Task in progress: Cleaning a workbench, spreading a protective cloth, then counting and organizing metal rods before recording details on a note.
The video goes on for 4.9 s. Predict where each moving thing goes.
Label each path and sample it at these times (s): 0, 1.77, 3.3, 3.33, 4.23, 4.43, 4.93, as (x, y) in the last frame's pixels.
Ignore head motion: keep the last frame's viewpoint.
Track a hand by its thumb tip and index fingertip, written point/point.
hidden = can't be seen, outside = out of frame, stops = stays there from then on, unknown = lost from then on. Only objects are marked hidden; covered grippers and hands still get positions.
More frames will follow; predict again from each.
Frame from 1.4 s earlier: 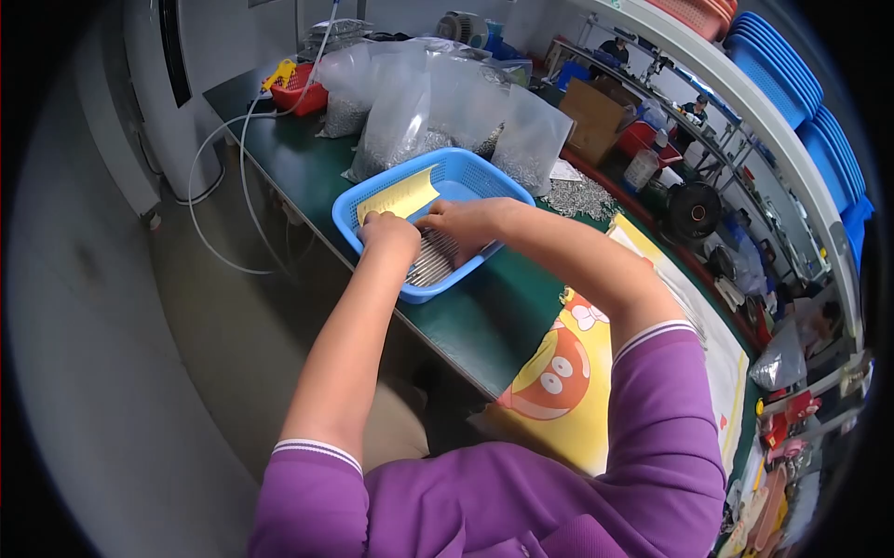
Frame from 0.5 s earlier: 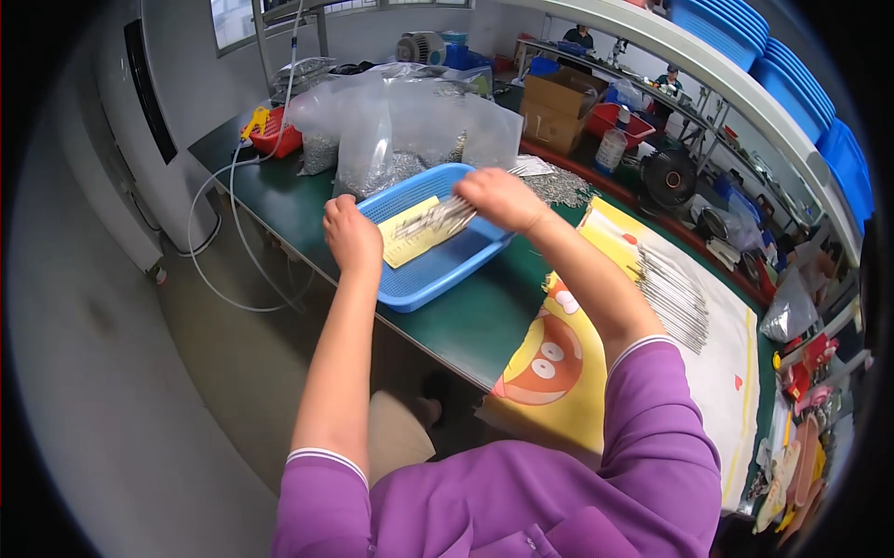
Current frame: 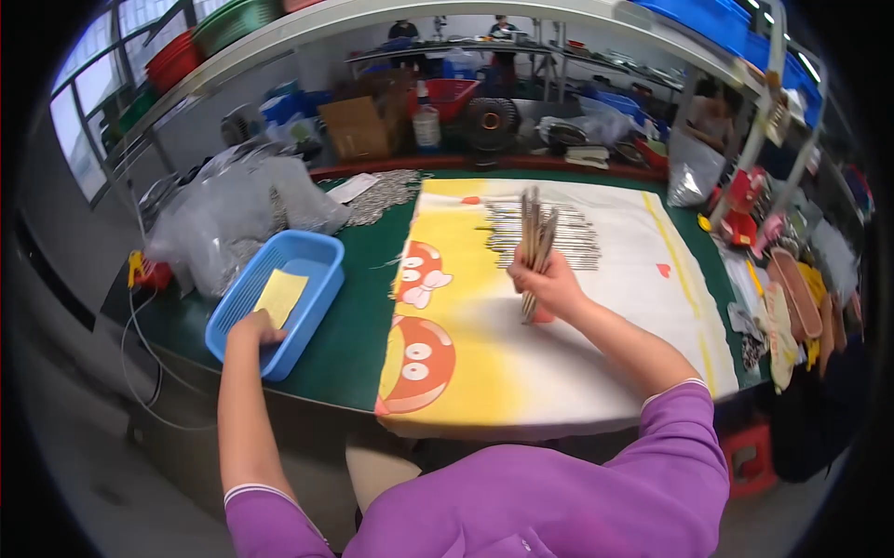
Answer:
yellow paper note: (278, 300) (512, 295) (659, 373) (654, 372) (661, 371) (662, 380) (658, 380)
white and pink pen: hidden hidden (761, 176) (766, 168) (726, 335) (704, 340) (696, 361)
left hand: (280, 341)/(262, 329) (481, 290)/(474, 250) (659, 414)/(674, 381) (658, 415)/(674, 381) (660, 423)/(679, 403) (656, 420)/(678, 402) (652, 417)/(677, 399)
right hand: (506, 267)/(512, 267) (559, 285)/(551, 275) (761, 174)/(764, 173) (771, 169)/(773, 166) (757, 309)/(729, 313) (739, 314)/(695, 323) (667, 355)/(671, 356)

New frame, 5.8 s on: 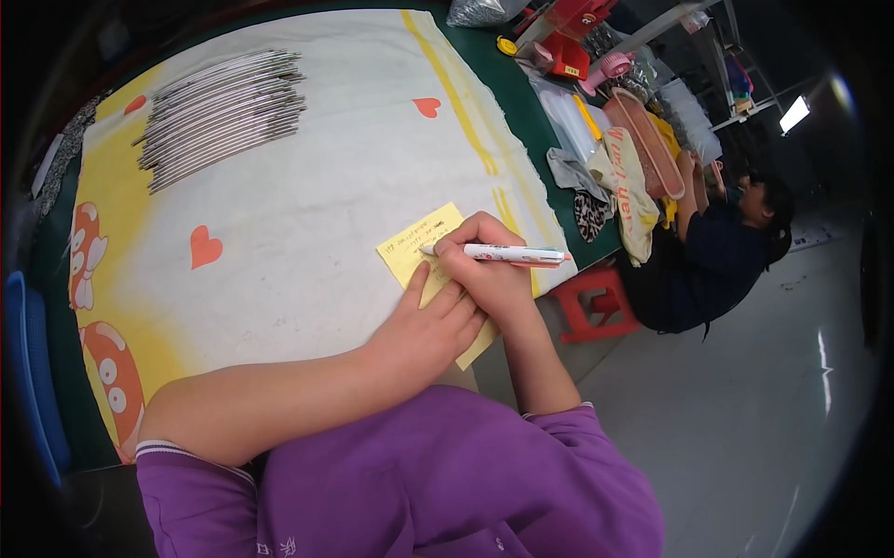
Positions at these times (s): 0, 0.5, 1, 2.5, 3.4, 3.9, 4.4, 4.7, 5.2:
yellow paper note: (439, 279) (443, 282) (454, 283) (456, 252) (451, 247) (463, 134) (450, 89) (444, 83) (450, 69)
white and pink pen: (494, 252) (498, 257) (546, 233) (628, 16) hidden hidden hidden hidden hidden
left hand: (446, 340)/(481, 306) (446, 341)/(485, 306) (445, 339)/(483, 305) (440, 323)/(475, 288) (440, 311)/(480, 277) (447, 305)/(478, 269) stops
right hand: (446, 245)/(455, 246) (451, 244)/(462, 247) (502, 211)/(508, 218) (621, 10)/(664, 10) (484, 160)/(483, 153) (482, 110)/(493, 109) (462, 75)/(479, 45) (457, 134)/(449, 108) (274, 144)/(267, 82)

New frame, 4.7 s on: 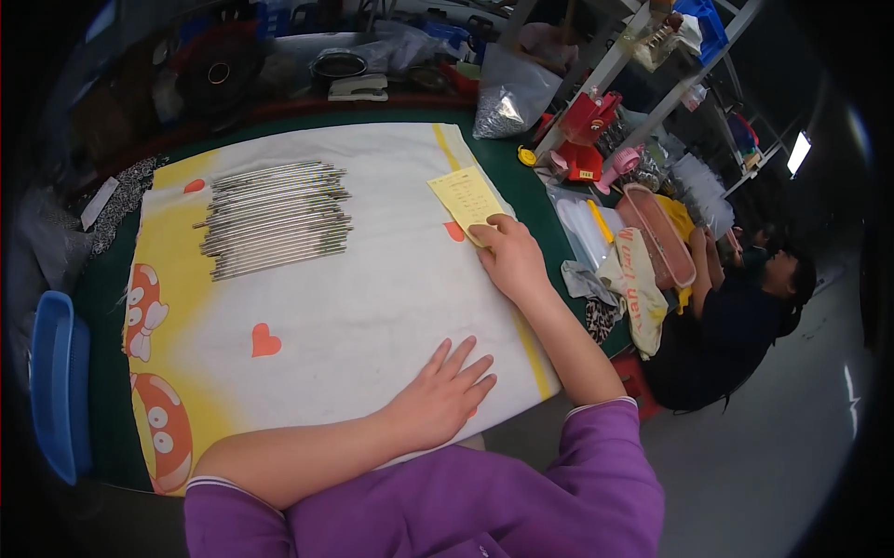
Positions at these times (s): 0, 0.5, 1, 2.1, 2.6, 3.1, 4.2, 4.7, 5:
bundle of metal rods: hidden (273, 247) (267, 244) (255, 262) (265, 249) (458, 208) (440, 261) (432, 263) (440, 266)
left hand: (471, 404)/(488, 376) (472, 405)/(490, 376) (472, 407)/(480, 387) (483, 397)/(483, 377) (478, 400)/(485, 380) (477, 419)/(505, 404) (475, 250)/(465, 204) (454, 252)/(453, 231) (449, 249)/(447, 236)
right hand: (481, 251)/(474, 227) (324, 258)/(318, 201) (288, 264)/(283, 226) (297, 290)/(289, 266) (301, 268)/(298, 247) (413, 245)/(416, 235) (408, 302)/(393, 280) (419, 294)/(408, 278) (443, 271)/(427, 260)

